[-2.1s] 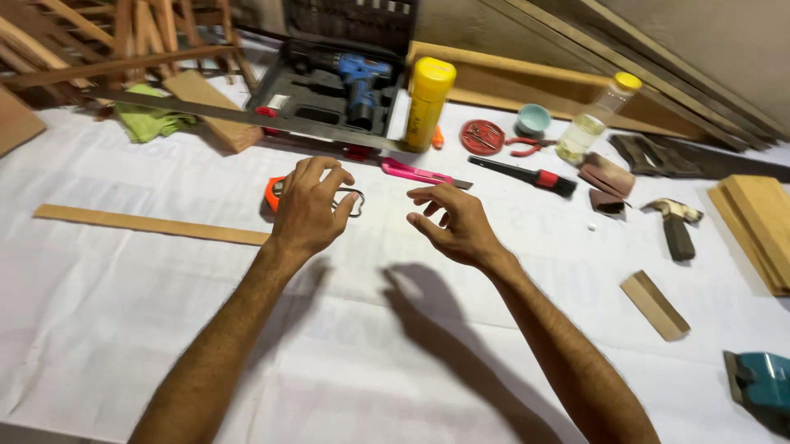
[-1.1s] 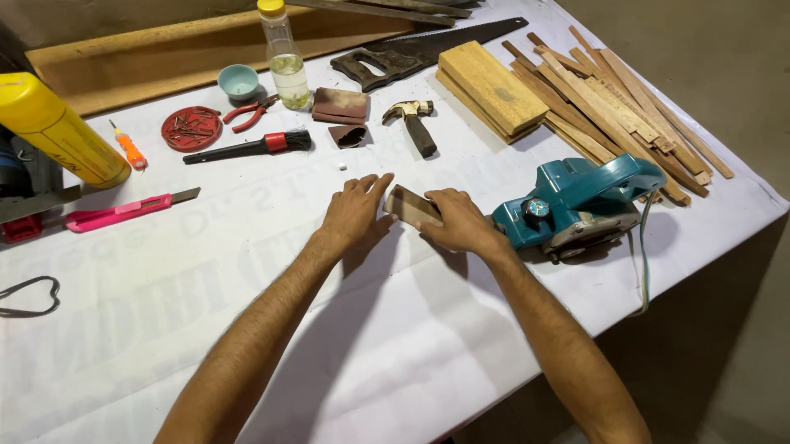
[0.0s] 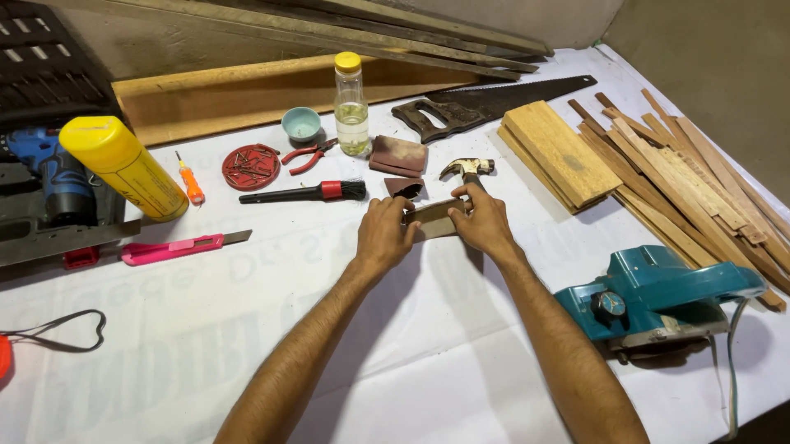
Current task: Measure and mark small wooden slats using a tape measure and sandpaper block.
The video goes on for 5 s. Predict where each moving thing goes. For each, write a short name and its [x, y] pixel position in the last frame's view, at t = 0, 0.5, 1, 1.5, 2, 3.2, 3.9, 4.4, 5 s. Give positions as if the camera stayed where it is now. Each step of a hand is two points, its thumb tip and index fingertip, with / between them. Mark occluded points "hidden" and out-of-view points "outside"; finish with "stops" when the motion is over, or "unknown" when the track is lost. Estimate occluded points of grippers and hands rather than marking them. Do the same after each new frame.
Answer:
thin light wooden slat: hidden hidden hidden hidden hidden [644, 196] [629, 209] [697, 133] [752, 101]
left hand: [417, 223]/[409, 208] [415, 220]/[403, 211] [382, 234]/[372, 217] [444, 239]/[437, 219] [606, 143]/[599, 123] [604, 208]/[605, 188] [622, 237]/[607, 207] [683, 123]/[671, 121] [763, 73]/[748, 68]
right hand: [450, 212]/[455, 195] [456, 225]/[456, 208] [439, 258]/[433, 234] [485, 269]/[487, 240] [677, 161]/[683, 131] [663, 213]/[659, 210] [632, 232]/[643, 228] [752, 151]/[717, 160] outside/[766, 144]

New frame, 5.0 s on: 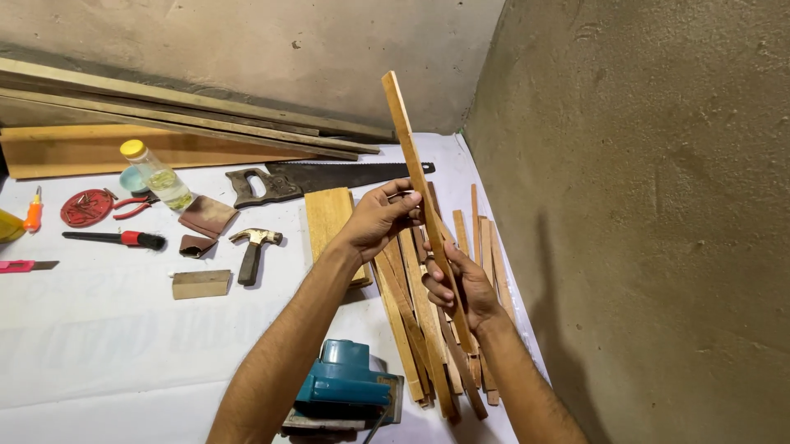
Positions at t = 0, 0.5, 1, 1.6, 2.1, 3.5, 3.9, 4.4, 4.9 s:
thin light wooden slat: [428, 212] [420, 234] [438, 264] [437, 268] [432, 264] [246, 218] [218, 208] [180, 213] outside
left hand: [416, 194]/[424, 186] [406, 207]/[407, 199] [416, 244]/[416, 237] [418, 259]/[406, 246] [419, 245]/[417, 249] [257, 228]/[266, 213] [221, 211]/[231, 199] [180, 216]/[193, 202] [8, 288]/[26, 274]
right hand: [453, 242]/[428, 249] [421, 246]/[423, 241] [436, 280]/[446, 270] [417, 292]/[431, 284] [429, 267]/[436, 274] [340, 253]/[346, 277] [302, 235]/[312, 249] [269, 236]/[277, 243] [151, 299]/[166, 284]

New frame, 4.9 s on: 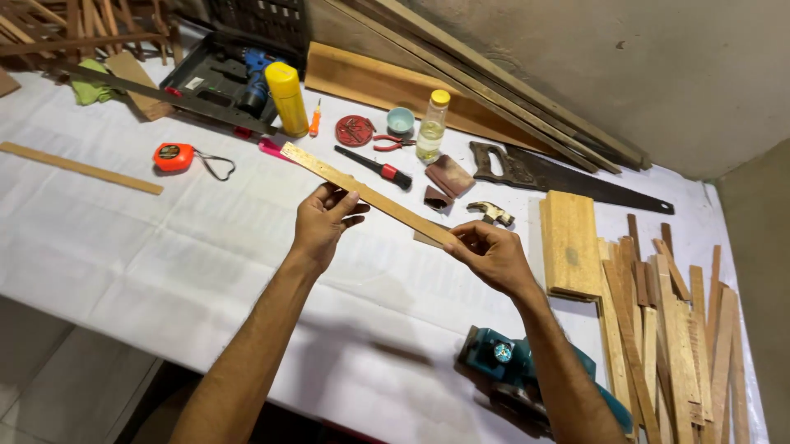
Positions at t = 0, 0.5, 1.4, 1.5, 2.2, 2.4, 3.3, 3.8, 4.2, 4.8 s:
thin light wooden slat: [368, 196] [344, 195] [293, 210] [278, 209] [314, 230] stops
orange tape measure: [174, 157] [174, 157] [174, 157] [174, 157] [187, 162] [186, 162] [246, 198] [307, 226] [315, 223] [330, 227]
left hand: [356, 193]/[358, 183] [300, 181]/[291, 161] [253, 207]/[251, 182] [241, 202]/[237, 175] [197, 183]/[184, 150] [197, 183]/[181, 151] [227, 236]/[244, 175] [238, 186]/[238, 178] [240, 197]/[239, 193] [245, 195]/[245, 191]
right hand: [447, 246]/[453, 237] [398, 224]/[406, 209] [328, 227]/[341, 206] [306, 217]/[318, 196] [200, 188]/[211, 157] [201, 184]/[214, 152] [244, 214]/[276, 199] [306, 221]/[302, 224] [298, 218]/[310, 225] [315, 233]/[327, 226]

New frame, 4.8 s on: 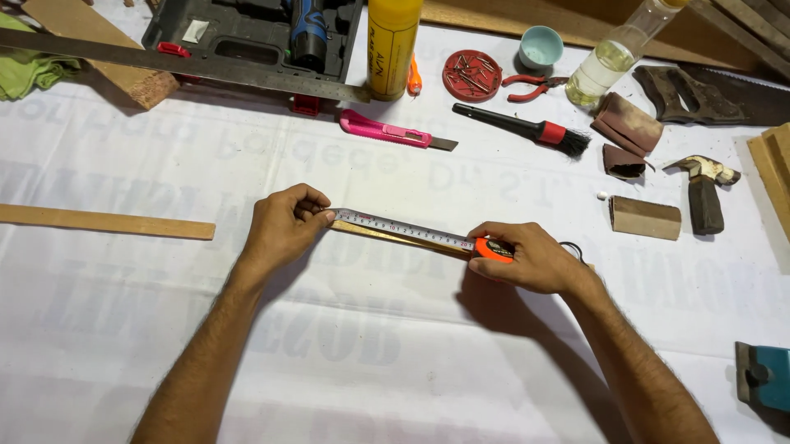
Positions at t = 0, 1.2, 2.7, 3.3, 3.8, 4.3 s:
thin light wooden slat: [454, 250] [454, 250] [454, 250] [454, 250] [454, 250] [437, 240]
orange tape measure: [496, 253] [602, 270] [640, 282] [673, 310] [689, 322] [705, 333]
left hand: [332, 216]/[327, 208] [460, 241]/[454, 236] [470, 244]/[462, 241] [636, 283]/[634, 256] [612, 278]/[605, 254] [432, 247]/[429, 233]
right hand: [474, 266]/[474, 245] [573, 262]/[561, 248] [623, 279]/[614, 273] [643, 316]/[658, 292] [626, 294]/[643, 265] [525, 268]/[519, 248]

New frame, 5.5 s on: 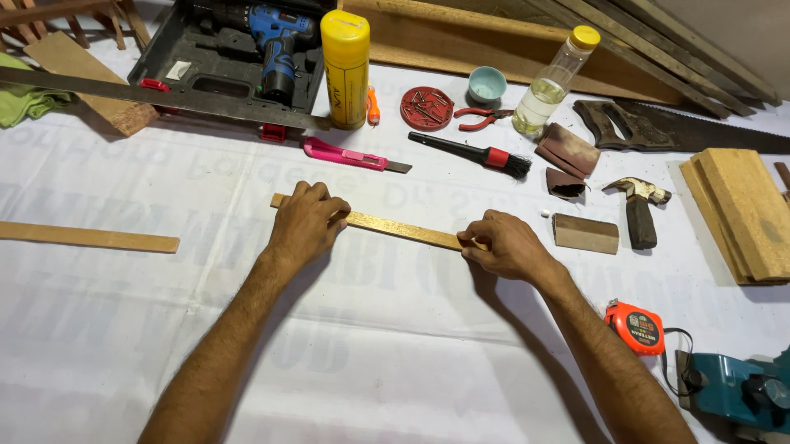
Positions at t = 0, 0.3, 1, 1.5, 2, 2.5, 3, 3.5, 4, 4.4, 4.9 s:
folded brown sandpaper block: [585, 233] [585, 233] [585, 233] [585, 233] [585, 233] [589, 236] [593, 234] [597, 238] [567, 215] [495, 225] [453, 256]
thin light wooden slat: [383, 226] [386, 233] [464, 235] [443, 276] [443, 276] [450, 279] stops
left hand: [344, 225]/[343, 212] [352, 219]/[357, 208] [458, 195]/[439, 182] [442, 235]/[427, 217] [441, 230]/[429, 216] [555, 246]/[550, 232] [559, 242]/[560, 213] [571, 248]/[567, 225] [554, 222]/[548, 188] [476, 232]/[478, 223] [444, 255]/[433, 237]
right hand: [464, 254]/[464, 240] [467, 282]/[471, 265] [465, 291]/[466, 268] [443, 256]/[448, 226] [444, 262]/[445, 223] [582, 257]/[594, 232] [588, 267]/[586, 249] [606, 248]/[639, 223] [597, 209]/[584, 205] [505, 231]/[507, 223] [477, 277]/[487, 208]

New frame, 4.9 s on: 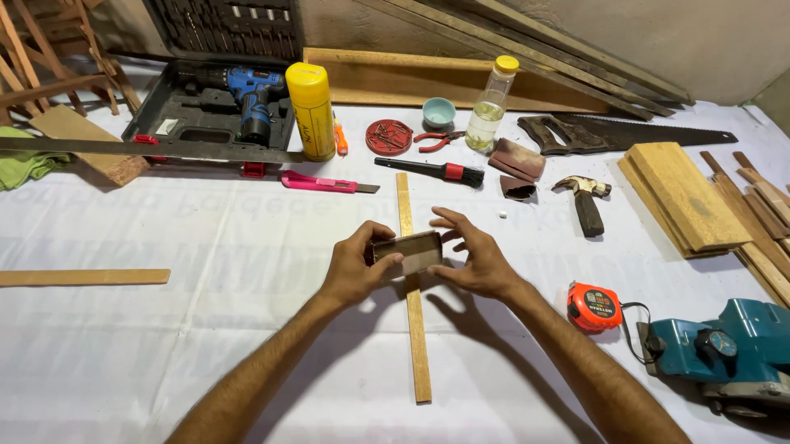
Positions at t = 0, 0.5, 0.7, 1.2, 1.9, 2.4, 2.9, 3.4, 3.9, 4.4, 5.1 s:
folded brown sandpaper block: [406, 254] [410, 277] [404, 272] [398, 208] [408, 242] [405, 258] [400, 196] [403, 214] [412, 289] [403, 216] [406, 230]
left hand: [401, 256]/[390, 242] [406, 312]/[402, 275] [395, 296]/[397, 266] [384, 226]/[391, 207] [393, 253]/[404, 235] [391, 277]/[400, 254] [388, 211]/[397, 191] [389, 225]/[399, 203] [395, 307]/[407, 280] [389, 234]/[398, 210] [385, 245]/[401, 219]
right hand: [431, 273]/[433, 212] [429, 293]/[419, 261] [428, 296]/[415, 271] [419, 229]/[408, 211] [427, 259]/[411, 241] [426, 284]/[407, 259] [433, 221]/[400, 195] [435, 234]/[403, 211] [453, 311]/[413, 285] [423, 238]/[407, 221] [431, 253]/[408, 232]

